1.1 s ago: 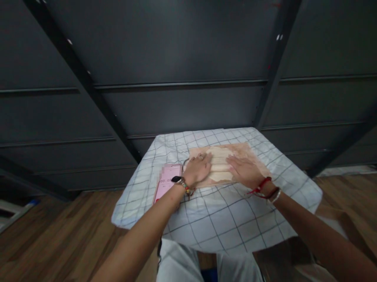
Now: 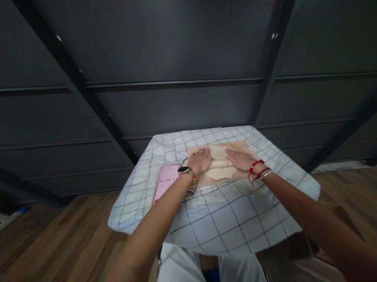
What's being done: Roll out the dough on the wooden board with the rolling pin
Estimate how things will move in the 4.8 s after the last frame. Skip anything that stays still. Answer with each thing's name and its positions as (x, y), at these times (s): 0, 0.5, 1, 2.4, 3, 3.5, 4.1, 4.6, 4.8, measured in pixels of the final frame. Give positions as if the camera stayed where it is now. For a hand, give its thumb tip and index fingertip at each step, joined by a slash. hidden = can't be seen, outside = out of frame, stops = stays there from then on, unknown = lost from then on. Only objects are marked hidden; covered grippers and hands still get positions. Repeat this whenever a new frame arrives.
wooden rolling pin: (220, 164) (219, 177) (221, 164) (221, 175) (221, 160) (221, 167) (221, 166) (222, 174) (222, 165)
left hand: (210, 159)/(210, 152) (214, 179)/(215, 164) (210, 158)/(209, 151) (211, 171)/(210, 161) (210, 153)/(208, 146) (211, 161)/(211, 159) (209, 162)/(207, 157) (212, 162)/(211, 157) (211, 161)/(209, 160)

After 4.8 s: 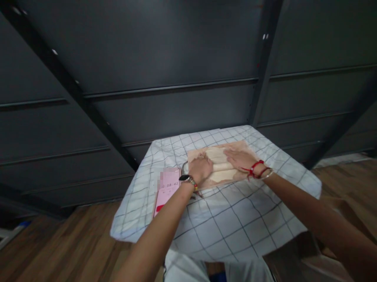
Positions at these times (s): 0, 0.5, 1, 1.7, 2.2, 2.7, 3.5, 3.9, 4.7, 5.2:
wooden rolling pin: (221, 167) (224, 171) (224, 170) (223, 162) (225, 163) (226, 173) (225, 163) stops
left hand: (210, 163)/(209, 162) (212, 161)/(211, 159) (215, 165)/(214, 161) (220, 167)/(215, 152) (215, 156)/(213, 149) (216, 173)/(215, 162) (214, 155)/(210, 152) stops
right hand: (230, 162)/(225, 157) (228, 162)/(222, 157) (229, 166)/(222, 161) (234, 168)/(230, 160) (227, 154)/(224, 154) (232, 174)/(228, 167) (230, 161)/(224, 157) (228, 154)/(225, 151) (222, 166)/(221, 163) (222, 164)/(223, 168)

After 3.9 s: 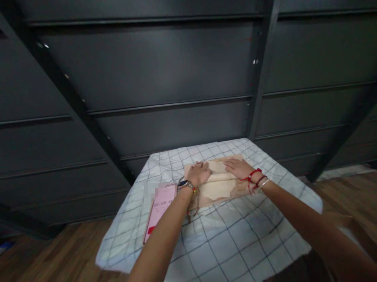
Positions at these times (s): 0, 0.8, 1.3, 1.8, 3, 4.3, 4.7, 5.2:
left hand: (209, 170)/(209, 165) (210, 170)/(209, 164) (209, 170)/(209, 166) (209, 170)/(209, 168) (208, 171)/(209, 169) (209, 175)/(209, 173) (210, 179)/(210, 174) (210, 179)/(209, 177)
right hand: (226, 168)/(223, 164) (219, 181)/(218, 178) (219, 179)/(220, 183) (224, 174)/(223, 176) unknown

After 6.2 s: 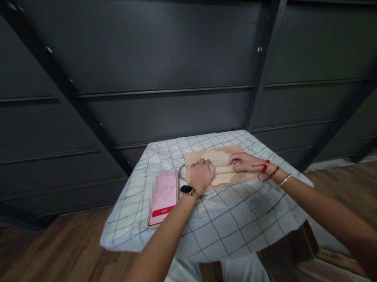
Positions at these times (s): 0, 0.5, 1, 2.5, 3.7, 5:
wooden rolling pin: (224, 169) (224, 168) (224, 169) (226, 175) (219, 163) (217, 165)
left hand: (211, 165)/(209, 165) (211, 164)/(209, 165) (211, 164)/(209, 165) (216, 175)/(213, 170) unknown
right hand: (233, 169)/(228, 167) (233, 168)/(230, 167) (234, 167)/(230, 165) (231, 178)/(228, 170) (218, 157)/(217, 153) (220, 160)/(220, 154)

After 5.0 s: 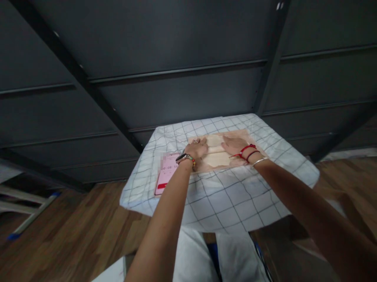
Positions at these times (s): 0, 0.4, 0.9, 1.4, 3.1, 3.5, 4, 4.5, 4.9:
wooden rolling pin: (219, 149) (217, 145) (215, 143) (218, 157) (214, 154) (215, 156) (217, 165) (215, 155) (220, 163)
left hand: (206, 145)/(205, 139) (203, 136)/(201, 128) (202, 133)/(201, 130) (206, 156)/(208, 146) (206, 153)/(206, 149) (205, 152)/(206, 145) (205, 157)/(206, 148) (202, 152)/(203, 147) (204, 166)/(204, 153)
right hand: (221, 144)/(222, 138) (217, 135)/(217, 129) (215, 130)/(213, 127) (222, 160)/(222, 154) (214, 159)/(210, 153) (215, 160)/(210, 153) (217, 168)/(210, 157) (216, 161)/(210, 152) (224, 172)/(213, 165)

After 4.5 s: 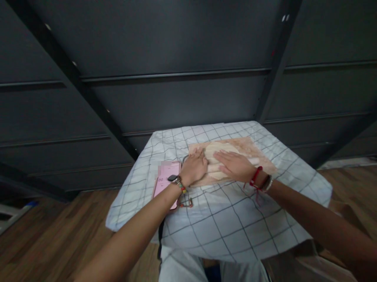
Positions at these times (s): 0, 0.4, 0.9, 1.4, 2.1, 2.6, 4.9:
wooden rolling pin: (220, 167) (227, 176) (232, 165) (237, 166) (239, 169) (238, 166) (225, 155)
left hand: (206, 163)/(206, 157) (209, 180)/(208, 164) (224, 164)/(218, 150) (224, 159)/(223, 149) (227, 165)/(223, 154) (226, 160)/(225, 152) (214, 144)/(213, 142)
right hand: (221, 174)/(215, 163) (231, 187)/(218, 179) (243, 173)/(233, 167) (244, 160)/(238, 158) (247, 161)/(240, 155) (245, 157)/(245, 160) (232, 154)/(228, 152)

